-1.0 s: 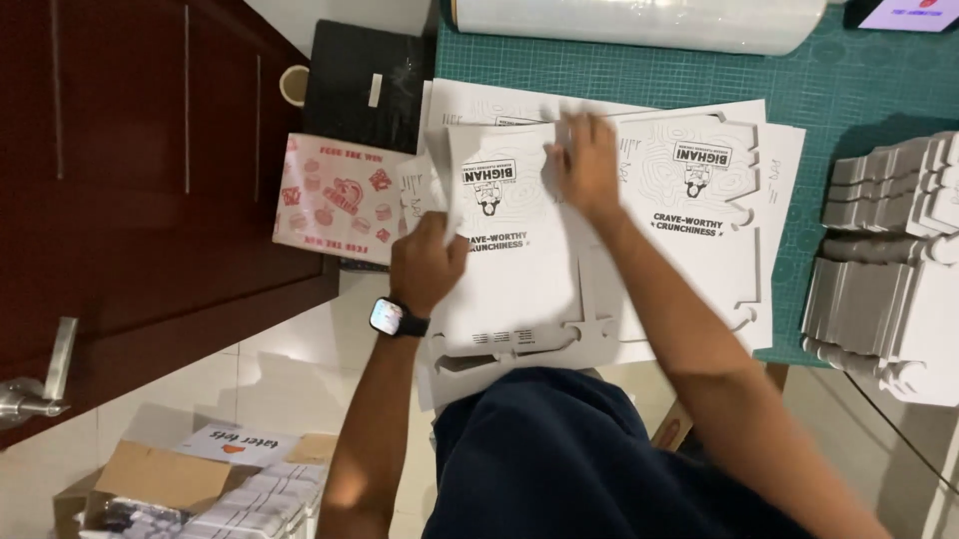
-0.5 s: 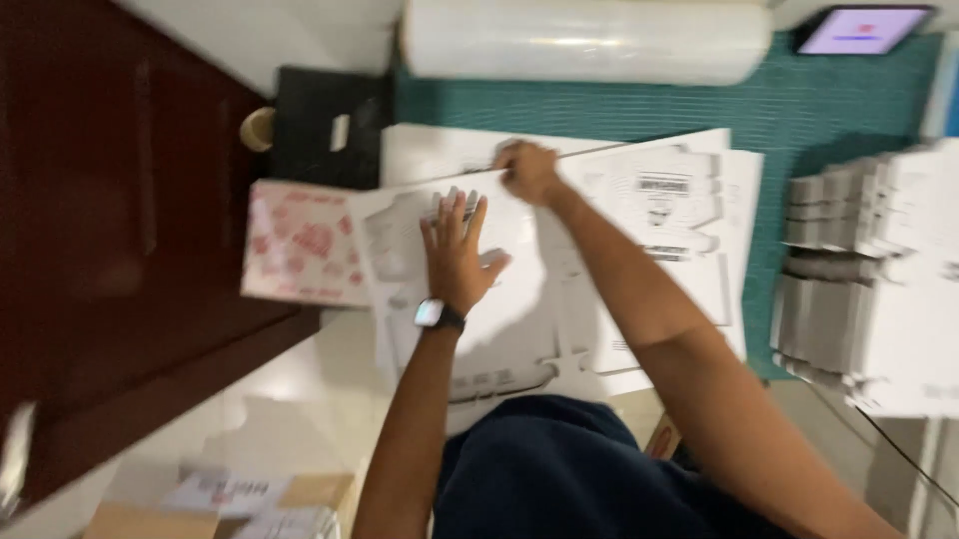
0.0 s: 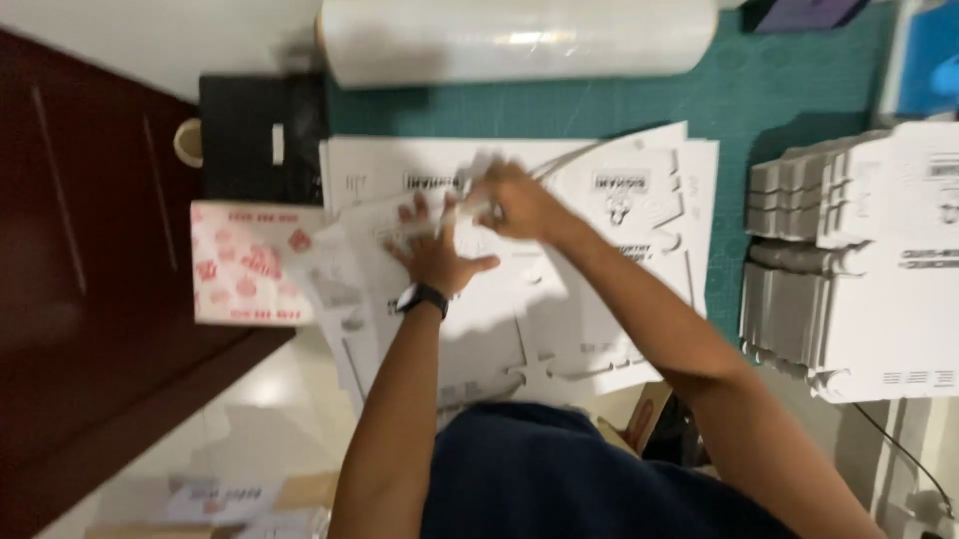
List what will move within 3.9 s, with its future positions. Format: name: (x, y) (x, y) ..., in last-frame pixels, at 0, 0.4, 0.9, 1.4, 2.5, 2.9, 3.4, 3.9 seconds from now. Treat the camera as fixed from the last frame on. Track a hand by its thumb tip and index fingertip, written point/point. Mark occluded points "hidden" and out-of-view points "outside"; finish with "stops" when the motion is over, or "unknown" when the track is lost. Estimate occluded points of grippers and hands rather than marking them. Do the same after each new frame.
stack of white die-cut Bighani box sheets: (532, 269) (524, 280) (520, 290) (520, 281) (523, 285) (525, 289) (518, 281) (515, 286)
left hand: (499, 265)/(447, 200) (516, 250)/(469, 209) (511, 250)/(464, 187) (506, 255)/(460, 197) (488, 274)/(482, 241) (501, 263)/(481, 228) (510, 278)/(482, 226) (501, 292)/(434, 231)
right hand: (474, 215)/(463, 205) (493, 215)/(501, 210) (497, 258)/(501, 250) (498, 217)/(495, 172) (498, 207)/(503, 212) (523, 186)/(497, 204) (536, 203)/(513, 198) (510, 271)/(518, 254)

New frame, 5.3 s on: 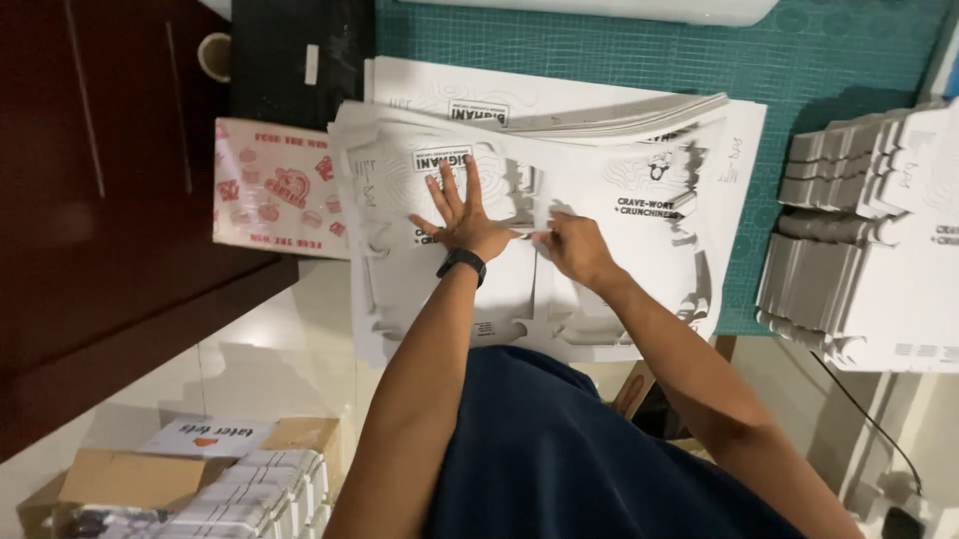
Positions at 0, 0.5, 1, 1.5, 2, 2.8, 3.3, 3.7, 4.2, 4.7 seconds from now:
stack of white die-cut Bighani box sheets: (545, 240) (547, 229) (525, 237) (549, 228) (541, 227) (543, 238) (533, 229) (538, 247) (543, 230) (551, 239)
left hand: (519, 229)/(466, 161) (544, 252)/(487, 176) (512, 244)/(480, 179) (425, 269)/(413, 240) (372, 269)/(368, 222) (359, 277)/(357, 238) (367, 275)/(363, 238) (386, 282)/(404, 245) (380, 261)/(378, 220) (380, 275)/(376, 234)
right hand: (544, 237)/(547, 239) (530, 216)/(535, 204) (537, 258)/(543, 256) (540, 220)/(548, 207) (543, 209)/(565, 175) (468, 278)/(450, 234) (467, 281)/(453, 232) (466, 281)/(455, 234) (468, 282)/(453, 237) (714, 230)/(730, 199)

